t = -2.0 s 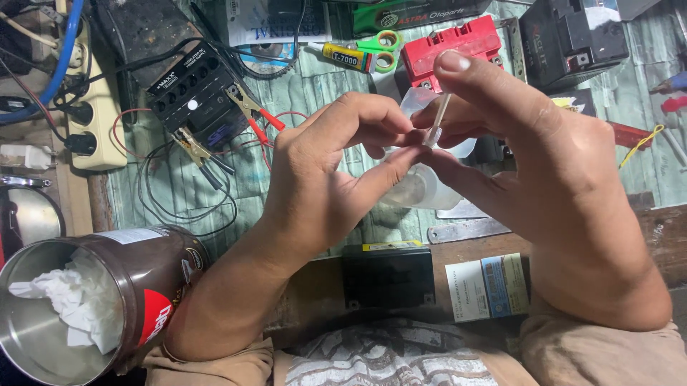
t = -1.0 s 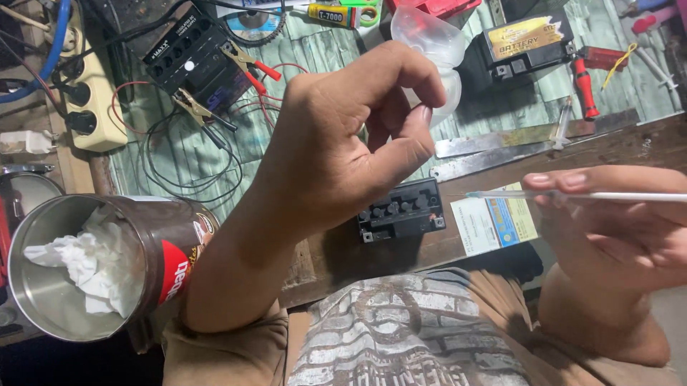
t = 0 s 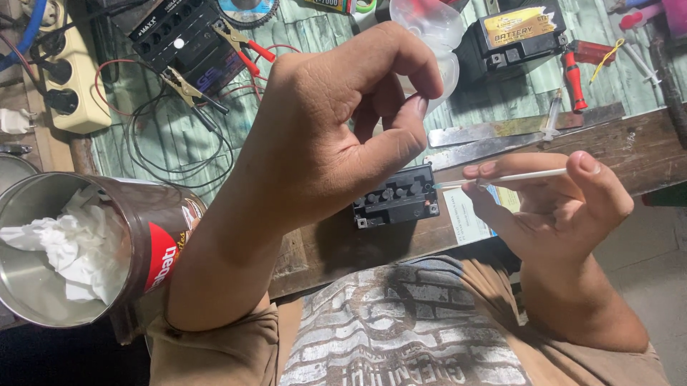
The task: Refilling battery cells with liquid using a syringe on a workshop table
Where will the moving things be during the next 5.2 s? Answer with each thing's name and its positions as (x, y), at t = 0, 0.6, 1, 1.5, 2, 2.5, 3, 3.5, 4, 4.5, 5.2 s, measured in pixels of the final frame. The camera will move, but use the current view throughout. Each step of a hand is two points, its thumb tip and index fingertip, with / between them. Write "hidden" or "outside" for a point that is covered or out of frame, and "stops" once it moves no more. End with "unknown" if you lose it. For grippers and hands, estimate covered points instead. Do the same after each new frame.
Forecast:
thin clear syringe with white plunger: (488, 181) (475, 180) (475, 178) (477, 176) stops
left hand: (414, 120)/(428, 108) (412, 120)/(424, 110) (410, 123)/(422, 111) (409, 122)/(421, 112) (410, 123)/(421, 113) (413, 176)/(399, 162) (399, 224)/(378, 160) (399, 227)/(394, 165) stops
right hand: (467, 188)/(572, 166) (459, 186)/(552, 166) (461, 185)/(549, 166) (464, 181)/(545, 165) (465, 178)/(537, 167) (463, 176)/(531, 164) (471, 175)/(550, 162) (471, 175)/(551, 155) (469, 182)/(545, 164) (466, 181)/(546, 168) (469, 175)/(541, 163)

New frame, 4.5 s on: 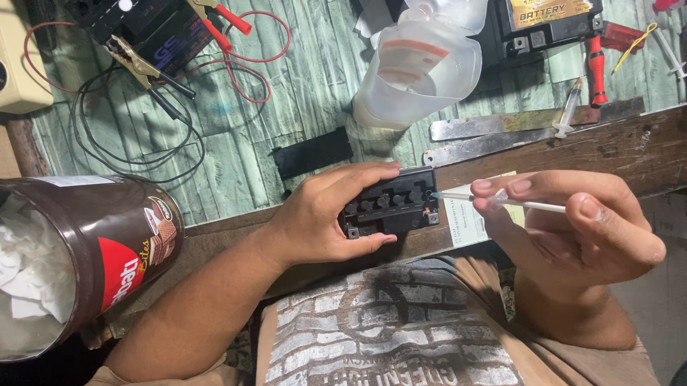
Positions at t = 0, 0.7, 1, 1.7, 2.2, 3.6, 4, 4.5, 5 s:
right hand: (476, 198)/(587, 211) (480, 190)/(579, 202) (479, 190)/(575, 199) (484, 190)/(571, 200) (483, 188)/(562, 200) (486, 189)/(539, 204) (485, 194)/(532, 204) (482, 192)/(514, 203) (489, 191)/(519, 203)

